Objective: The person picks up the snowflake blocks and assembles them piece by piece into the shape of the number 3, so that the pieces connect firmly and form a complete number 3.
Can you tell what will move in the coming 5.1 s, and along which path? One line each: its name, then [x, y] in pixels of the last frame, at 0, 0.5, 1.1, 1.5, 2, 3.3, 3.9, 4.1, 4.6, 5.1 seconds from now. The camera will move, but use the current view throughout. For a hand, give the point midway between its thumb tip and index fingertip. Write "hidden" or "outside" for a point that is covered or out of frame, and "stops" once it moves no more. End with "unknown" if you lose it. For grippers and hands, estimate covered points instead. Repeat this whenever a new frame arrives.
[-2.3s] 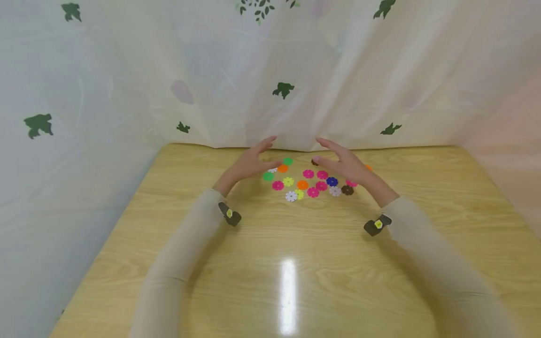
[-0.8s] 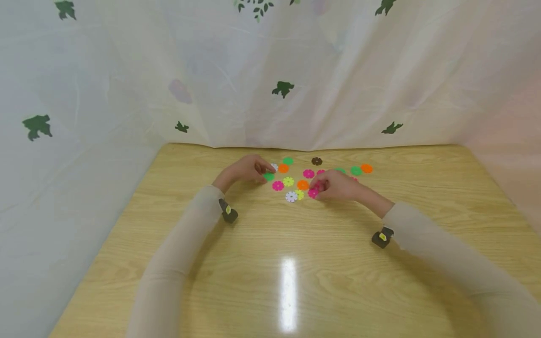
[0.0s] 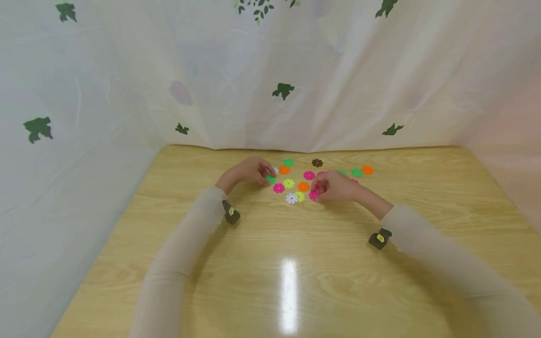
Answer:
green snowflake block: [270, 179] [269, 176] [289, 164] [295, 160] [297, 156] [300, 159] [296, 156] stops
pink snowflake block: [314, 195] [314, 194] [312, 167] [309, 158] [310, 156] [308, 160] [305, 157] stops
left hand: [273, 181] [272, 178] [290, 164] [296, 159] [299, 155] [301, 157] [298, 156] stops
right hand: [315, 197] [315, 195] [313, 165] [309, 156] [310, 155] [309, 160] [310, 153] [314, 157] [321, 176] [321, 185]

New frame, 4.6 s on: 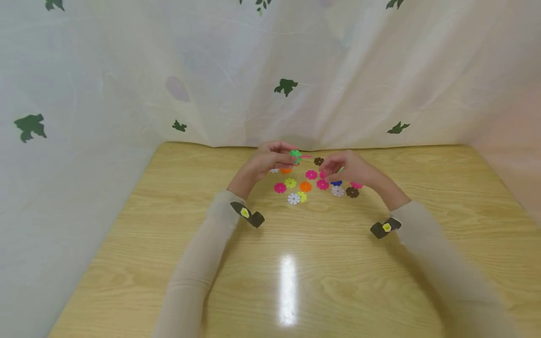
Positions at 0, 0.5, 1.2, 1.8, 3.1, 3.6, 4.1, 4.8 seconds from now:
green snowflake block: [295, 155] [296, 156] [295, 156] [293, 155] [295, 156] [296, 157] [295, 157] [296, 171]
pink snowflake block: [322, 185] [322, 185] [320, 179] [318, 157] [315, 157] [315, 157] [314, 157] [310, 156]
left hand: [297, 154] [298, 156] [296, 156] [296, 155] [300, 156] [302, 157] [303, 157] [307, 159]
right hand: [324, 176] [323, 185] [320, 177] [319, 155] [316, 154] stops

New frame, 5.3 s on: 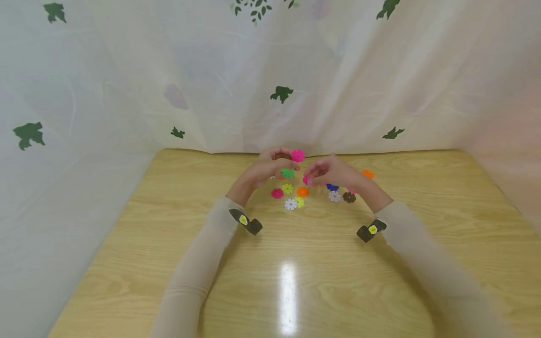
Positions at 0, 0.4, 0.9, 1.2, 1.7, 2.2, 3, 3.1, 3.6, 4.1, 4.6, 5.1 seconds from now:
orange snowflake block: [303, 192] [303, 192] [304, 193] [308, 189] [313, 153] [312, 154] [312, 154] [312, 154] [312, 155] [312, 157] [305, 152] [299, 151]
right hand: [308, 179] [304, 191] [304, 194] [308, 187] [313, 154] [313, 155] [314, 155] [315, 155] [315, 156] [312, 158] [311, 153] [300, 192]

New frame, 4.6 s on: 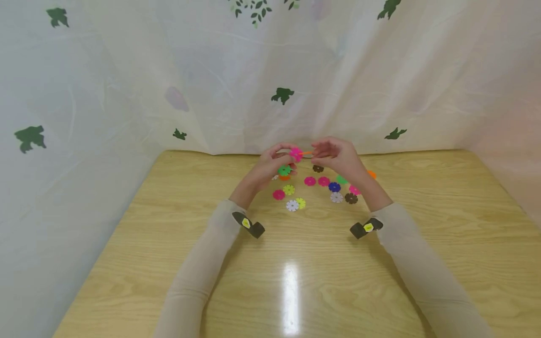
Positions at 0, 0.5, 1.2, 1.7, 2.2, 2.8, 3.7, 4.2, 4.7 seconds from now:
white snowflake block: [292, 205] [292, 205] [297, 203] [304, 185] [312, 155] stops
right hand: [312, 154] [302, 193] [296, 205] [305, 183] [314, 154] stops

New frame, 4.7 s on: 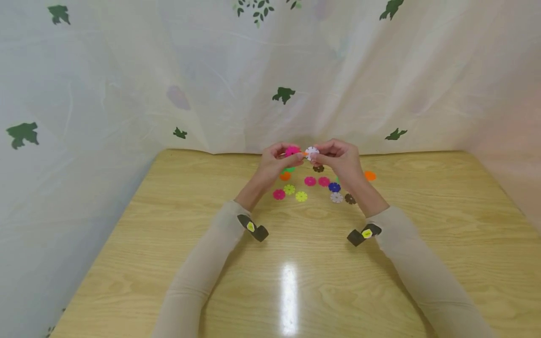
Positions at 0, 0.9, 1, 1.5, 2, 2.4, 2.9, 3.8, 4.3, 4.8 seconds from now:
green snowflake block: hidden [291, 188] [291, 188] [284, 184] [280, 182] [278, 180] [278, 181] [285, 189] stops
pink snowflake block: [292, 151] [292, 173] [292, 171] [286, 168] [285, 167] [282, 165] [283, 167] [287, 174] stops
white snowflake block: [312, 153] [306, 155] [304, 154] [300, 152] [301, 152] [299, 151] [299, 153] [299, 157] stops
yellow snowflake block: [301, 196] [301, 196] [301, 196] [301, 196] [302, 197] [309, 175] [315, 155] [310, 158] stops
right hand: [314, 152] [311, 153] [312, 155] [304, 191] [304, 198] [308, 175] [316, 154] [311, 159] stops

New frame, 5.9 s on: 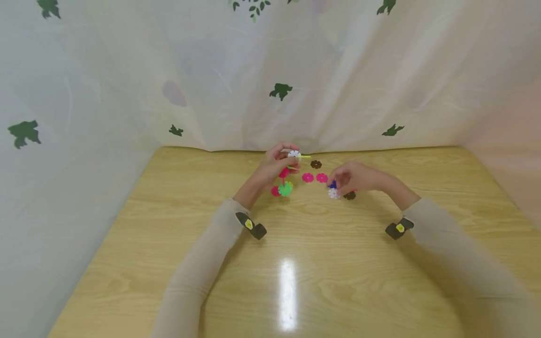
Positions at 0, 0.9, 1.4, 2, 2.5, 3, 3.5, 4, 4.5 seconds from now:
green snowflake block: [285, 190] [291, 193] [294, 194] [295, 197] [297, 197] [299, 205] [309, 209] [310, 210] [314, 208]
pink snowflake block: [284, 181] [289, 184] [291, 186] [292, 189] [293, 189] [294, 198] [302, 203] stops
pink snowflake block: [284, 174] [286, 176] [287, 178] [288, 180] [289, 182] [289, 190] [295, 197] stops
orange snowflake block: hidden [292, 170] [291, 171] [293, 174] [292, 178] [292, 183] [295, 188] stops
white snowflake block: [294, 154] [294, 157] [294, 159] [296, 162] [296, 163] [294, 176] [295, 181] stops
yellow snowflake block: [304, 156] [304, 157] [303, 158] [305, 162] [306, 162] [305, 169] stops
pale lavender snowflake block: [335, 193] [327, 173] [318, 154] [316, 160] [315, 160] [312, 164] [310, 167] stops
left hand: [299, 155] [299, 157] [297, 160] [300, 162] [306, 162] [306, 168] stops
right hand: [333, 191] [326, 171] [320, 153] [317, 158] [316, 158] [313, 160] [312, 163] stops

